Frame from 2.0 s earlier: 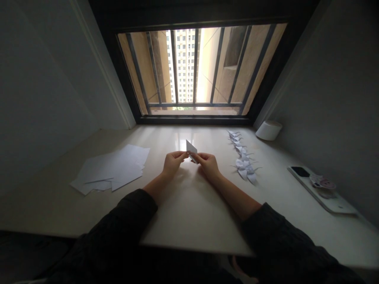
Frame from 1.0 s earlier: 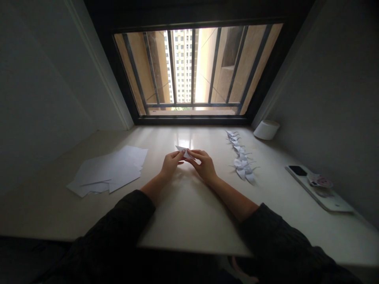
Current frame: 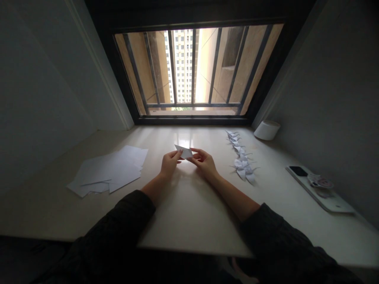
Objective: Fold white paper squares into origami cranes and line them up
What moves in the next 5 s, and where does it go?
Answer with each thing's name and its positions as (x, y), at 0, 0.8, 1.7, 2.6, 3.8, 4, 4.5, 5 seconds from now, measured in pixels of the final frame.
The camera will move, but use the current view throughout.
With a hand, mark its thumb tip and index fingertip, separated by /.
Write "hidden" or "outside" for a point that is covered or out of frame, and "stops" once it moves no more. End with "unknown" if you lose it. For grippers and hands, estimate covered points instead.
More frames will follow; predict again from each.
left hand: (183, 150)/(186, 153) (182, 148)/(185, 149) (186, 152)/(184, 144) (188, 156)/(190, 151) (186, 163)/(188, 159) (187, 163)/(189, 159) (186, 159)/(188, 151) (187, 160)/(190, 155)
right hand: (189, 158)/(190, 149) (191, 156)/(190, 155) (191, 155)/(190, 157) (197, 155)/(193, 150) (193, 159)/(191, 156) (194, 156)/(197, 156) (190, 161)/(189, 153) (190, 159)/(191, 155)

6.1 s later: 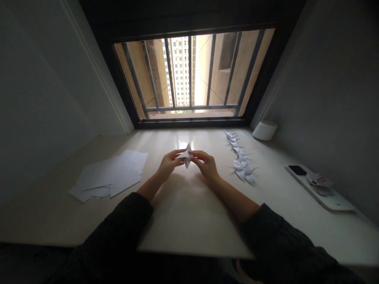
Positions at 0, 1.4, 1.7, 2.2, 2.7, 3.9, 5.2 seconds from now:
left hand: (186, 158)/(186, 150) (189, 160)/(188, 150) (190, 158)/(191, 155) (187, 157)/(190, 154) (188, 159)/(191, 156) (188, 158)/(187, 151) (190, 158)/(190, 157)

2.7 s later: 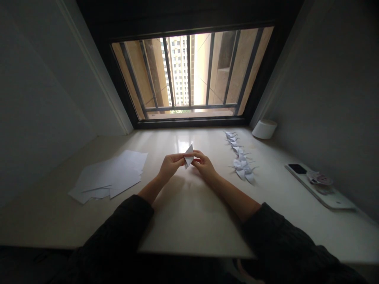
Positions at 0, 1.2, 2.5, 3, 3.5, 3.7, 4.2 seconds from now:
right hand: (189, 160)/(185, 156) (189, 161)/(188, 156) (192, 157)/(191, 153) (191, 158)/(190, 154) (189, 159)/(189, 155) (189, 159)/(188, 156) (187, 160)/(188, 165)

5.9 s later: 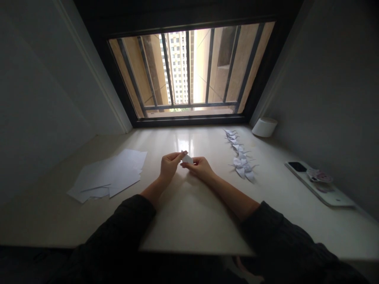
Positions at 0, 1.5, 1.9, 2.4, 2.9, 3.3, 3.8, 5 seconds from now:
partly folded white paper crane: (187, 159) (177, 157) (176, 157) (176, 158) (175, 157) (173, 154) (184, 158) (184, 158)
left hand: (185, 152)/(187, 154) (174, 147)/(175, 147) (173, 146)/(175, 147) (172, 146)/(174, 148) (172, 146)/(173, 147) (168, 144)/(169, 145) (181, 149)/(182, 149) (184, 151)/(185, 151)
right hand: (183, 164)/(183, 166) (181, 163)/(183, 169) (181, 164)/(184, 172) (181, 165)/(184, 172) (182, 165)/(184, 172) (182, 167)/(185, 174) (181, 165)/(182, 166) (187, 159)/(186, 157)

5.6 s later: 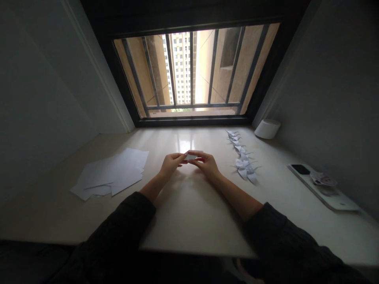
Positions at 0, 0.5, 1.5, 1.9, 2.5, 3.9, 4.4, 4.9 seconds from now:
left hand: (188, 154)/(189, 157) (191, 156)/(191, 152) (190, 155)/(189, 154) (188, 155)/(187, 152) (188, 154)/(188, 152) (190, 154)/(188, 148) (189, 154)/(187, 149) (192, 156)/(191, 158)
right hand: (189, 161)/(188, 152) (193, 155)/(192, 152) (195, 153)/(194, 154) stops

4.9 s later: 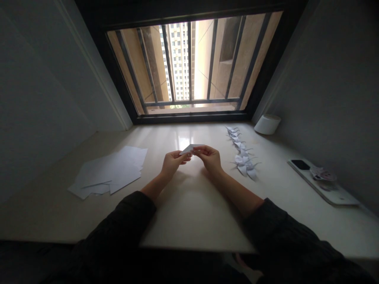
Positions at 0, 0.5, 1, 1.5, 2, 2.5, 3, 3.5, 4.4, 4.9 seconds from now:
left hand: (191, 153)/(190, 155) (190, 152)/(191, 153) (194, 157)/(195, 156) (191, 154)/(191, 157) (191, 155)/(192, 157) (188, 152)/(186, 153) (186, 149)/(178, 143) (189, 153)/(190, 150) (187, 152)/(186, 149) (186, 151)/(186, 150)
right hand: (193, 151)/(195, 148) (195, 149)/(196, 147) (198, 148)/(202, 149) (194, 151)/(203, 153) (197, 149)/(202, 150) (193, 153)/(193, 149) (192, 154)/(190, 149) (193, 152)/(191, 150) (193, 152)/(193, 149) (192, 152)/(192, 147)

